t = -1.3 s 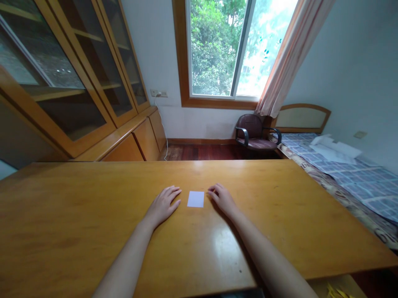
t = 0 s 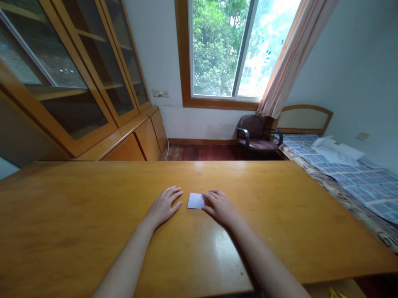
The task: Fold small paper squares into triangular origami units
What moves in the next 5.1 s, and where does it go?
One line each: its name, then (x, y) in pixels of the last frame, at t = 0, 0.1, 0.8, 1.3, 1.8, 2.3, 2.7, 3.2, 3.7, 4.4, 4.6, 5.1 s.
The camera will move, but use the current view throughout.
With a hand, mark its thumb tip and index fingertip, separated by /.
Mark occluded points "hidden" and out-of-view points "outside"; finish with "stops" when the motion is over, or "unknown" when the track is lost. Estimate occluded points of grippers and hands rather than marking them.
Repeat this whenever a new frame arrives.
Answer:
small purple paper: (196, 200) (196, 200) (196, 200) (196, 200) (188, 193) (183, 189) (184, 190) (185, 190) (186, 190) (193, 198) (198, 200) (200, 199)
left hand: (180, 202)/(183, 193) (180, 202)/(183, 193) (185, 208)/(192, 202) (190, 205)/(194, 195) (181, 199)/(187, 195) (176, 195)/(179, 191) (177, 196)/(181, 192) (178, 196)/(182, 193) (179, 196)/(183, 194) (184, 205)/(191, 200) (188, 209)/(195, 202) (195, 209)/(197, 199)
right hand: (203, 209)/(202, 196) (203, 209)/(202, 196) (203, 209)/(201, 197) (202, 210)/(201, 197) (211, 195)/(211, 196) (206, 195)/(202, 194) (211, 192)/(206, 189) (210, 194)/(210, 197) (210, 194)/(210, 195) (203, 207)/(197, 201) (205, 205)/(198, 202) (206, 204)/(202, 201)

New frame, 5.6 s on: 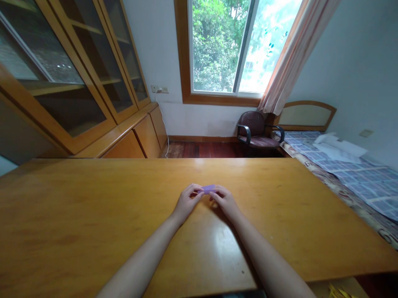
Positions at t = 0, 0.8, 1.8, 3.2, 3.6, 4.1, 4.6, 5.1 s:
small purple paper: (208, 190) (211, 191) (206, 192) (209, 194) (209, 194) (209, 195) (208, 196) (208, 202)
left hand: (203, 192)/(204, 192) (205, 194)/(204, 188) (204, 192)/(203, 196) (207, 197)/(206, 200) stops
right hand: (211, 193)/(210, 198) (213, 191)/(215, 183) (210, 192)/(209, 191) (210, 193)/(210, 196) stops

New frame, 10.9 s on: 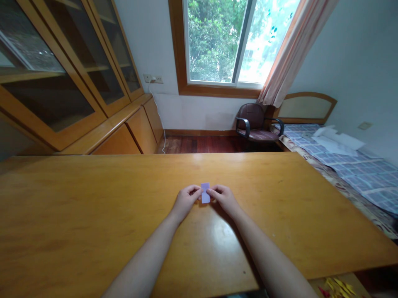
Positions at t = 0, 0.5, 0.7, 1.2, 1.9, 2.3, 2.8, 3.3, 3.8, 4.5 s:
small purple paper: (205, 193) (204, 191) (203, 190) (200, 187) (205, 192) (211, 188) (208, 195) (207, 198) stops
left hand: (203, 190)/(203, 195) (202, 189)/(201, 194) (200, 187)/(199, 192) (197, 185)/(196, 189) (202, 190)/(200, 195) (202, 188)/(203, 189) (205, 193)/(204, 195) (205, 194)/(204, 194) (205, 194)/(205, 190) (204, 193)/(205, 190)

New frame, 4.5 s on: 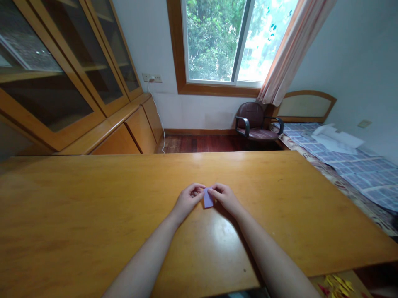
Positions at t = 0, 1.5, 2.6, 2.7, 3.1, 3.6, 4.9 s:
small purple paper: (208, 198) (207, 196) (204, 201) (202, 199) (196, 190) (203, 194) (203, 196)
left hand: (204, 193)/(205, 189) (204, 191)/(204, 187) (203, 190)/(203, 193) (201, 189)/(201, 191) (192, 183)/(192, 184) (201, 190)/(201, 191) (203, 194)/(203, 197)

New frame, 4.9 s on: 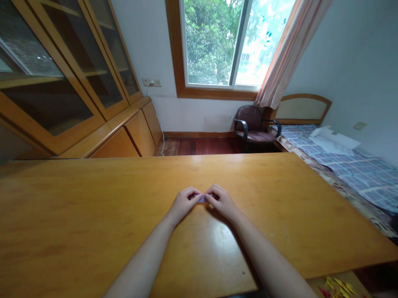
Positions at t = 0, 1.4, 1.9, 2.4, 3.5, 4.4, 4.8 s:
small purple paper: (202, 199) (201, 199) (209, 190) (202, 201) (205, 201) (201, 197) (200, 194)
left hand: (202, 196)/(202, 199) (200, 195)/(200, 198) (191, 186)/(192, 188) (203, 196)/(202, 201) (203, 198)/(202, 203) (199, 193)/(199, 195) (197, 192)/(197, 190)
right hand: (206, 196)/(206, 199) (207, 195)/(209, 200) (216, 188)/(218, 193) (208, 196)/(210, 200) (209, 192)/(211, 197) (211, 189)/(212, 195) (209, 194)/(209, 196)

